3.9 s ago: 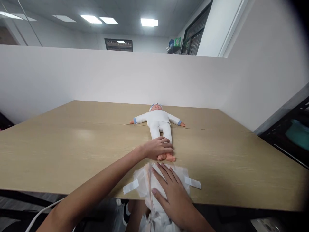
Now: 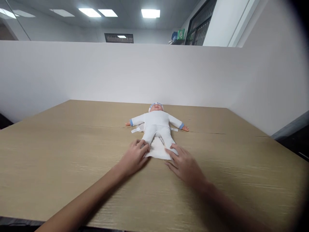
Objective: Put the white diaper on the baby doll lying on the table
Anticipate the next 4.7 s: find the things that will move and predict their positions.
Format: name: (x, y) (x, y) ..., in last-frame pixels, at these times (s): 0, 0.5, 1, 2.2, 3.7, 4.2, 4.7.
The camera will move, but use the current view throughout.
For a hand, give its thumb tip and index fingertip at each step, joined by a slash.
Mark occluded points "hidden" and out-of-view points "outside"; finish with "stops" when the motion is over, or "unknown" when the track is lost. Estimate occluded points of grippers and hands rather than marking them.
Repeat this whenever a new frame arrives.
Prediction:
white diaper: (157, 146) (159, 132) (156, 130) (157, 144) (158, 147) (159, 145) (155, 145)
left hand: (148, 155)/(149, 154) (150, 121)/(148, 125) (150, 118)/(151, 121) (144, 134)/(143, 132) (172, 141)/(170, 132) (167, 136)/(167, 124) (138, 140)/(135, 139)
right hand: (169, 161)/(165, 151) (167, 124)/(166, 127) (162, 118)/(161, 120) (172, 141)/(167, 132) (168, 130)/(171, 135) (169, 145)/(164, 133) (161, 137)/(160, 136)

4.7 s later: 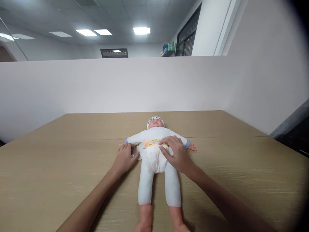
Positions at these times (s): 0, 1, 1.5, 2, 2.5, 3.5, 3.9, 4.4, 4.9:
left hand: (138, 151)/(135, 150) (147, 135)/(147, 147) (149, 143)/(145, 142) (156, 178)/(155, 179) (158, 169)/(149, 173) (155, 169)/(153, 171) (155, 170)/(152, 172) (154, 169)/(150, 165) (156, 169)/(152, 166)
right hand: (161, 146)/(160, 145) (148, 144)/(153, 147) (155, 141)/(154, 140) (167, 177)/(164, 179) (164, 168)/(164, 172) (167, 177)/(161, 170) (164, 178)/(161, 171) (167, 171)/(165, 168) (165, 176)/(162, 170)

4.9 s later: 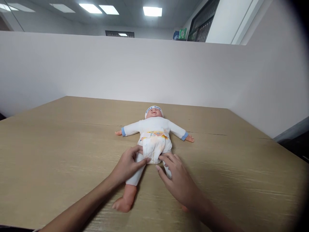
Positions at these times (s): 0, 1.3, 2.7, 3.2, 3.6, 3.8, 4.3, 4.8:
left hand: (150, 158)/(147, 155) (150, 155)/(151, 153) (149, 155)/(148, 153) (149, 153)/(149, 150) (147, 149)/(148, 151) (148, 150)/(148, 151) (147, 148)/(143, 153) (137, 138)/(138, 136)
right hand: (159, 166)/(156, 160) (159, 164)/(161, 161) (162, 158)/(164, 158) (161, 159)/(161, 158) (160, 161)/(159, 155) (160, 157)/(161, 156) (160, 153)/(164, 155) (168, 143)/(171, 138)

